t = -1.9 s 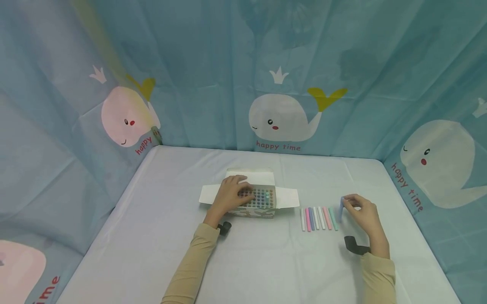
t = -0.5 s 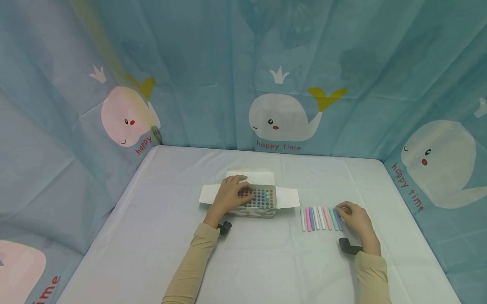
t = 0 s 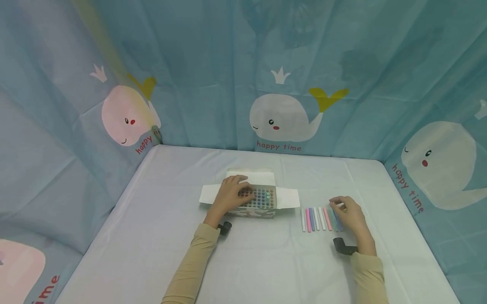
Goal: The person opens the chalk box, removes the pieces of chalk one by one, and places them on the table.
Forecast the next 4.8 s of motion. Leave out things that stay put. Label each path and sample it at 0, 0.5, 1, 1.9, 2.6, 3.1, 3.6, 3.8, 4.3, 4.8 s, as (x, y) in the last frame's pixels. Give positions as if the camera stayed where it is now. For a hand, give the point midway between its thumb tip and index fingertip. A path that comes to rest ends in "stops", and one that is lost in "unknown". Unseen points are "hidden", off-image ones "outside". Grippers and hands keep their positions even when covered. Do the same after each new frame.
green chalk stick: hidden hidden hidden (271, 195) (272, 192) (274, 191) (284, 191) (289, 191) (302, 194) (318, 198)
right hand: (328, 204) (302, 197) (274, 194) (264, 195) (267, 188) (273, 185) (282, 184) (287, 184) (300, 188) (316, 192)

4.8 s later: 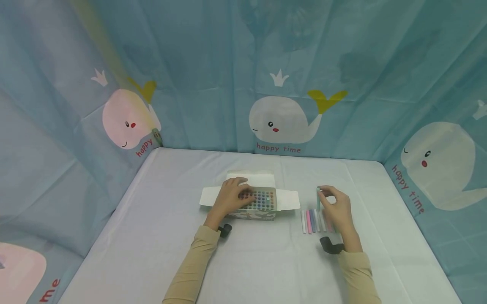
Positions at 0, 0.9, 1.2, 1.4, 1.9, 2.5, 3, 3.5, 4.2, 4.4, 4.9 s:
green chalk stick: (318, 199) (340, 212) (344, 217) stops
right hand: (316, 193) (338, 202) (339, 206) (339, 208) (338, 210) (332, 202) (307, 200) (287, 196) (266, 201) stops

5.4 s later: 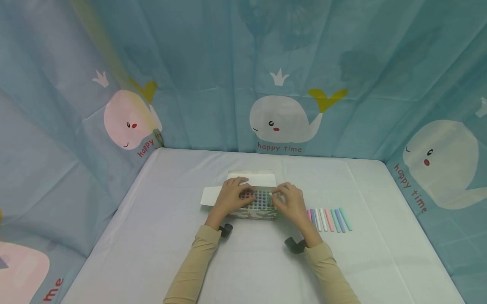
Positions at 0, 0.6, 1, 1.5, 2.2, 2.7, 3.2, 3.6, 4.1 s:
green chalk stick: (271, 197) (275, 196) (277, 196) (288, 194) (307, 195) (322, 199) (339, 206) (350, 212) (350, 218)
right hand: (268, 196) (272, 191) (276, 189) (288, 186) (306, 187) (322, 190) (338, 196) (347, 201) (346, 208)

